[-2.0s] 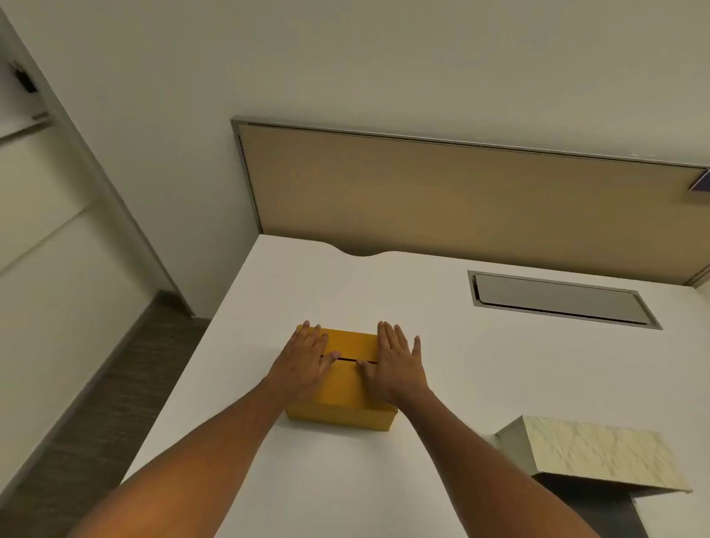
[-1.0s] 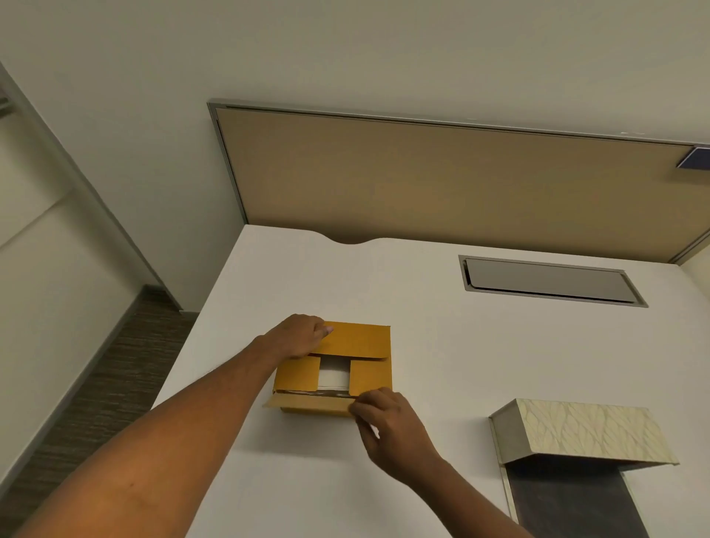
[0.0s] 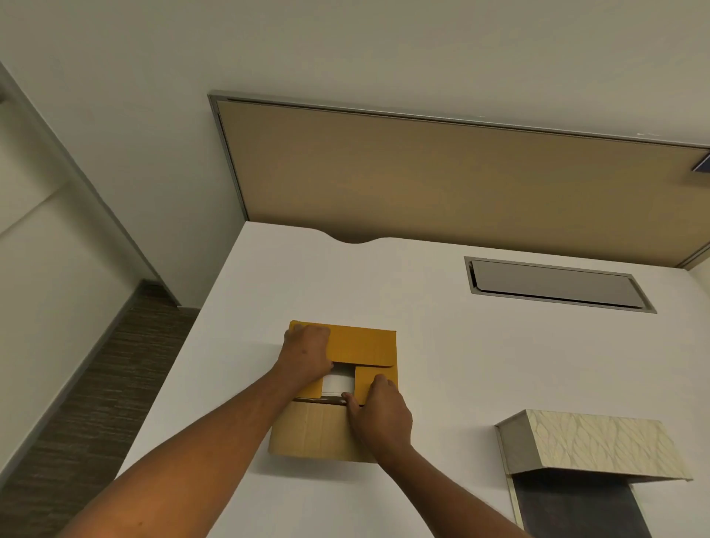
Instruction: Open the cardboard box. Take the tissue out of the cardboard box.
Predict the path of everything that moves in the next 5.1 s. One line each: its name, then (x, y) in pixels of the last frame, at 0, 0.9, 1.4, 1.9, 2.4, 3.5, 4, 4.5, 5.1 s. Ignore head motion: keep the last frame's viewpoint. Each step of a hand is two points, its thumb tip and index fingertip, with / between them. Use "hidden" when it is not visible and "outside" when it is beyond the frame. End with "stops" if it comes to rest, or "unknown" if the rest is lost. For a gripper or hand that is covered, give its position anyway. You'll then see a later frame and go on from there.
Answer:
left hand: (333, 360)/(324, 342) (325, 305)/(323, 304) (340, 353)/(321, 306) (306, 339)/(285, 312) (264, 355)/(246, 336) (286, 370)/(279, 353) (287, 370)/(275, 354) (320, 382)/(327, 343) (310, 380)/(319, 356)
right hand: (346, 390)/(368, 393) (347, 391)/(365, 397) (347, 387)/(391, 362) (345, 386)/(387, 366) (349, 385)/(386, 354) (412, 385)/(427, 380) (416, 379)/(416, 384) (362, 379)/(373, 349) (356, 382)/(363, 368)

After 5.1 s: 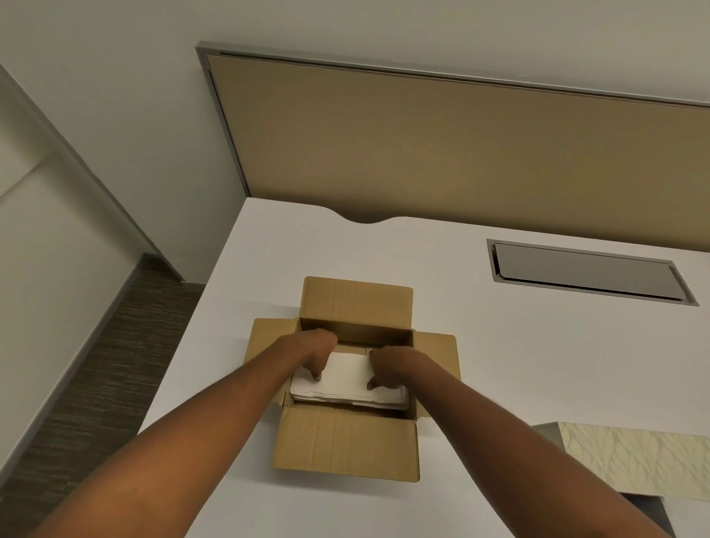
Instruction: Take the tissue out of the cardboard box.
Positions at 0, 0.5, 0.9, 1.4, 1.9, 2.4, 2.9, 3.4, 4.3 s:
stack of white tissues: (349, 378) (348, 379) (349, 380) (351, 382) (347, 381) (351, 372) (355, 364) (379, 357) (471, 426)
left hand: (319, 380)/(328, 353) (317, 385)/(324, 359) (316, 386)/(324, 359) (315, 385)/(325, 357) (313, 388)/(325, 360) (319, 383)/(328, 357) (322, 380)/(334, 353) (340, 358)/(338, 342) (419, 411)/(402, 390)
right hand: (369, 383)/(376, 366) (373, 391)/(377, 369) (369, 395)/(374, 369) (360, 390)/(369, 372) (364, 382)/(365, 378) (371, 367)/(370, 358) (375, 352)/(380, 341) (411, 343)/(409, 342) (509, 397)/(502, 392)

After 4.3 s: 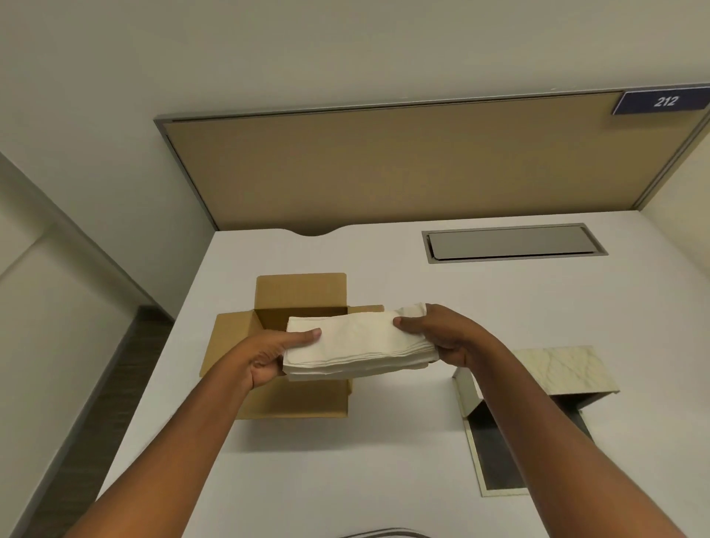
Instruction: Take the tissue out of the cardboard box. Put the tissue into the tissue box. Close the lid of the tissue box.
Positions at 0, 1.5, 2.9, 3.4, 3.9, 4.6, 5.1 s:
stack of white tissues: (359, 343) (557, 442) (552, 444) (565, 453) stops
cream patterned tissue box: (538, 399) (538, 399) (538, 399) (538, 399) (534, 399) (541, 405) (550, 426)
left hand: (320, 339)/(321, 337) (508, 433)/(477, 426) (505, 429)/(469, 421) (470, 410)/(447, 421) (477, 371)/(468, 379) (485, 394)/(474, 368) (498, 429)/(495, 400)
right hand: (393, 322)/(391, 322) (583, 424)/(588, 420) (578, 420)/(590, 410) (623, 394)/(634, 391) (586, 367)/(595, 346) (597, 391)/(587, 359) (614, 430)/(600, 390)

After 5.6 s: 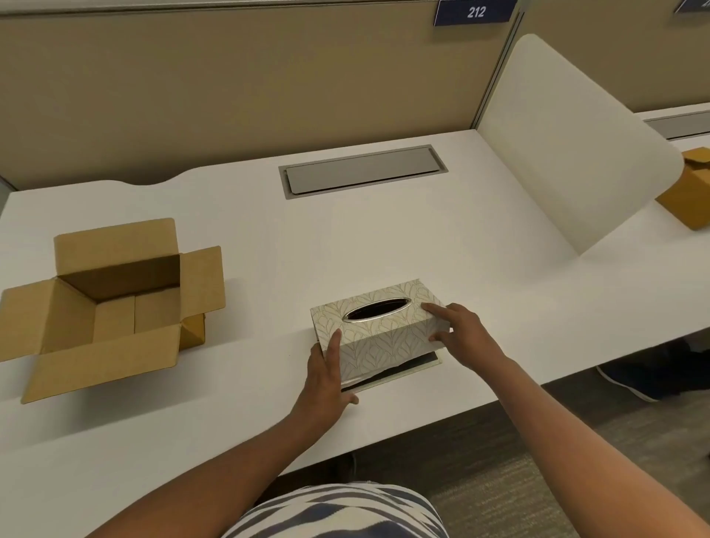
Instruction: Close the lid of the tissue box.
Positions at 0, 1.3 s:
left hand: (360, 400)/(341, 331) (365, 406)/(354, 362)
right hand: (433, 338)/(424, 306) (441, 364)/(430, 336)

